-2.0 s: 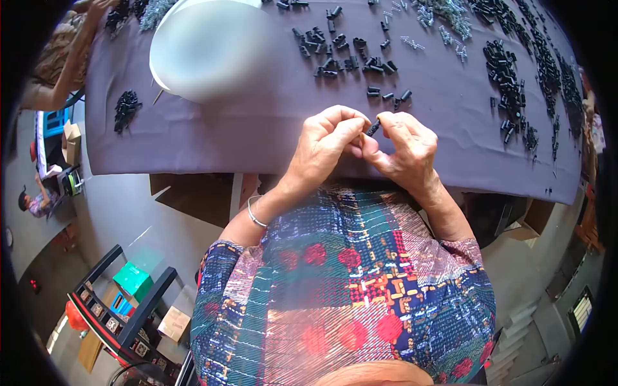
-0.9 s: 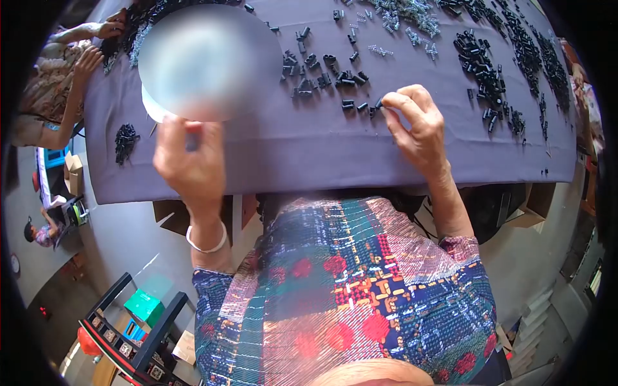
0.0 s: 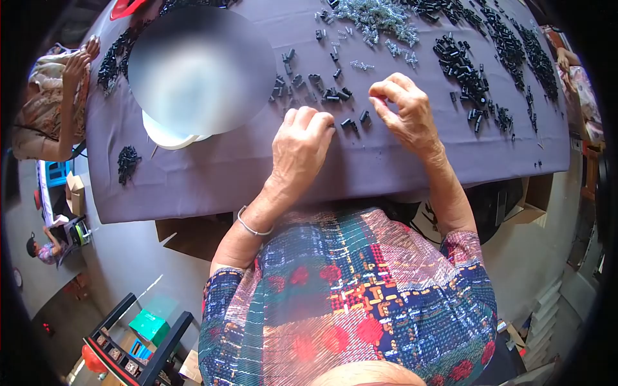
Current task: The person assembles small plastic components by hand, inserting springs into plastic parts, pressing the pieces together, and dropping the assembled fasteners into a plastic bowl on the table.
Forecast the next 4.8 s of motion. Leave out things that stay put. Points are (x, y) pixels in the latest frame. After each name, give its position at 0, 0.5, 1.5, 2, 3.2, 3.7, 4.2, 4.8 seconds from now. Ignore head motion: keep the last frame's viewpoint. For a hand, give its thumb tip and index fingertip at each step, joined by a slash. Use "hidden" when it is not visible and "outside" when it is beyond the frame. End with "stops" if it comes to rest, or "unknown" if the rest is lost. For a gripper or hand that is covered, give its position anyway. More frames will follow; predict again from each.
black plastic fastener barrel: (332, 127) hidden hidden (324, 141) (330, 160) (316, 166) (299, 153) (324, 146)
black plastic fastener plunger: hidden hidden (311, 121) (311, 121) (311, 121) (311, 121) (320, 130) (332, 143)
small metal spring: hidden hidden hidden (361, 104) (331, 160) hidden hidden hidden
left hand: (329, 130)/(330, 120) (319, 133)/(314, 118) (303, 136)/(313, 132) (316, 147)/(322, 136) (320, 164)/(327, 155) (306, 167)/(314, 166) (287, 156)/(297, 153) (314, 150)/(322, 146)
right hand: (374, 100)/(374, 93) (352, 111)/(354, 100) (377, 64)/(375, 58) (364, 105)/(363, 96) (338, 166)/(329, 151) (329, 151)/(321, 143) (315, 122)/(302, 115) (340, 147)/(337, 135)

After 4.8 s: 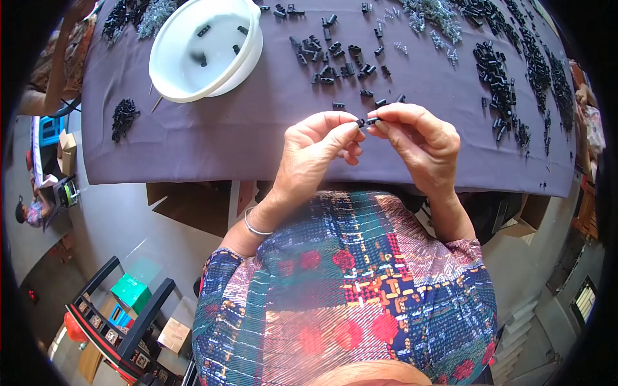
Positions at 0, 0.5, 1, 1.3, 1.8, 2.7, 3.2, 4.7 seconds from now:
black plastic fastener barrel: (360, 123) (361, 126) (357, 128) (358, 125) (365, 126) (364, 121) (361, 131) (219, 59)
left hand: (351, 125)/(358, 122) (356, 129)/(358, 122) (353, 132)/(355, 124) (354, 126)/(355, 121) (351, 124)/(360, 121) (355, 120)/(364, 126) (349, 118)/(359, 126) (202, 57)/(192, 45)
right hand: (380, 128)/(381, 113) (378, 129)/(379, 119) (370, 134)/(369, 124) (368, 130)/(367, 117) (365, 139)/(370, 113) (360, 139)/(370, 105) (358, 137)/(367, 117) (381, 101)/(386, 95)

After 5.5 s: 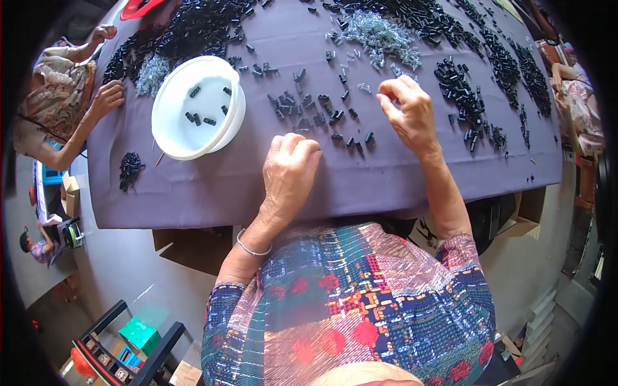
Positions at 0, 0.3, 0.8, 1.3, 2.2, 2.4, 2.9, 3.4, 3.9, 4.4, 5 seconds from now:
black plastic fastener barrel: (337, 137) (337, 137) (337, 137) (337, 137) (324, 163) (324, 167) (332, 172) (333, 173) (340, 190) (304, 180) (324, 173)
small metal spring: hidden hidden (374, 89) (375, 109) (361, 133) (354, 151) (339, 171) (340, 172) hidden hidden hidden
black plastic fastener plunger: (316, 152) (316, 152) (316, 152) (316, 152) (316, 152) (316, 152) (316, 152) (316, 152) (316, 152) (318, 155) (337, 166)
left hand: (316, 154)/(314, 148) (319, 153)/(316, 146) (314, 160)/(309, 150) (326, 145)/(327, 134) (321, 169)/(322, 157) (317, 165)/(321, 157) (325, 178)/(325, 164) (328, 179)/(328, 167) (331, 190)/(336, 180) (296, 184)/(303, 178) (316, 180)/(321, 172)
right hand: (380, 97)/(381, 93) (362, 93)/(365, 90) (380, 87)/(383, 83) (377, 112)/(379, 105) (369, 137)/(368, 129) (363, 153)/(359, 145) (351, 174)/(348, 167) (348, 178)/(342, 162) (347, 193)/(340, 183) (325, 159)/(314, 148) (339, 166)/(338, 157)

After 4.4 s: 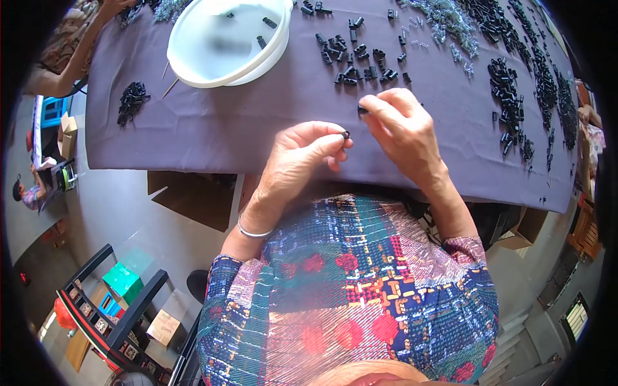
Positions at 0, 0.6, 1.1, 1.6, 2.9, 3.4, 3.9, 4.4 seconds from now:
black plastic fastener barrel: (346, 135) (372, 133) (386, 138) (382, 139) (385, 141) (385, 132) (386, 143) (390, 142)
black plastic fastener plunger: (363, 111) (383, 128) (393, 137) (387, 138) (388, 135) (386, 129) (389, 138) (392, 139)
left hand: (336, 137)/(343, 133) (362, 138)/(367, 131) (380, 143)/(383, 134) (378, 144)/(379, 134) (374, 139)/(381, 136) (378, 136)/(382, 138) (368, 128)/(376, 129) (368, 128)/(376, 133)
right hand: (373, 117)/(366, 101) (391, 129)/(391, 119) (401, 143)/(407, 133) (396, 144)/(398, 135) (380, 151)/(395, 129) (377, 147)/(394, 121) (380, 146)/(395, 132) (377, 145)/(396, 139)

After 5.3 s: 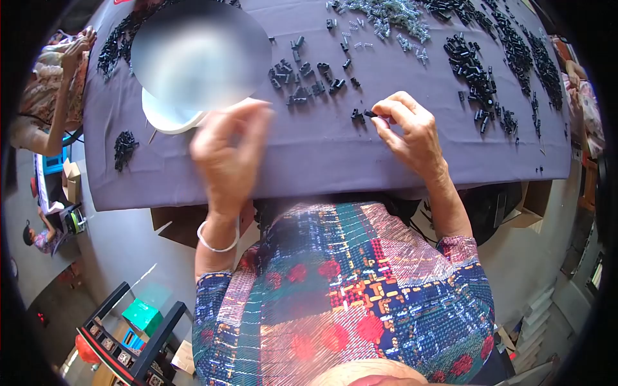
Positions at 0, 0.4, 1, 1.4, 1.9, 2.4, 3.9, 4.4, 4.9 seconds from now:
black plastic fastener barrel: (371, 114) (351, 143) (345, 149) (334, 148) (326, 137) (339, 146) (320, 143) (334, 145) (340, 153)
small metal spring: hidden hidden hidden hidden (371, 47) (344, 145) hidden hidden hidden
black plastic fastener plunger: (354, 114) (354, 114) (354, 114) (354, 114) (354, 114) (354, 114) (348, 113) (347, 144) (346, 153)
left hand: (266, 111)/(260, 100) (341, 143)/(350, 145) (336, 151)/(343, 147) (328, 148)/(333, 146) (320, 139)/(325, 135) (333, 151)/(334, 142) (311, 144)/(320, 143) (323, 148)/(331, 142) (332, 156)/(336, 150)
right hand: (376, 121)/(377, 113) (359, 147)/(359, 136) (354, 150)/(354, 141) (372, 92)/(372, 86) (372, 50)/(372, 46) (355, 148)/(352, 140) (353, 118)/(351, 109) (356, 147)/(355, 139) (358, 156)/(354, 149)

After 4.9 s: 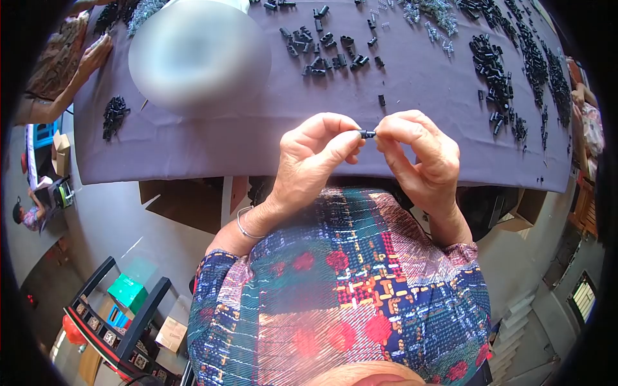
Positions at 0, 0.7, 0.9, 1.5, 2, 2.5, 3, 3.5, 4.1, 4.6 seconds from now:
black plastic fastener barrel: (364, 134) (357, 130) (356, 131) (356, 118) (362, 127) (359, 115) (359, 126) (365, 122) hidden hidden
black plastic fastener plunger: (371, 134) (363, 131) (360, 130) (360, 114) (365, 122) (362, 113) (364, 120) (370, 117) hidden hidden
left hand: (355, 136)/(357, 130) (351, 133)/(353, 129) (350, 134)/(352, 127) (343, 120)/(351, 115) (348, 126)/(361, 124) (353, 118)/(359, 122) (343, 110)/(354, 114) (343, 115)/(357, 120) (286, 109)/(284, 91) (259, 69)/(250, 51)
right hand: (383, 140)/(383, 131) (375, 138)/(371, 127) (372, 137)/(369, 126) (359, 133)/(363, 105) (364, 135)/(371, 110) (355, 131)/(368, 100) (355, 134)/(367, 111) (358, 125)/(374, 116) (397, 109)/(398, 97) (368, 61)/(362, 53)

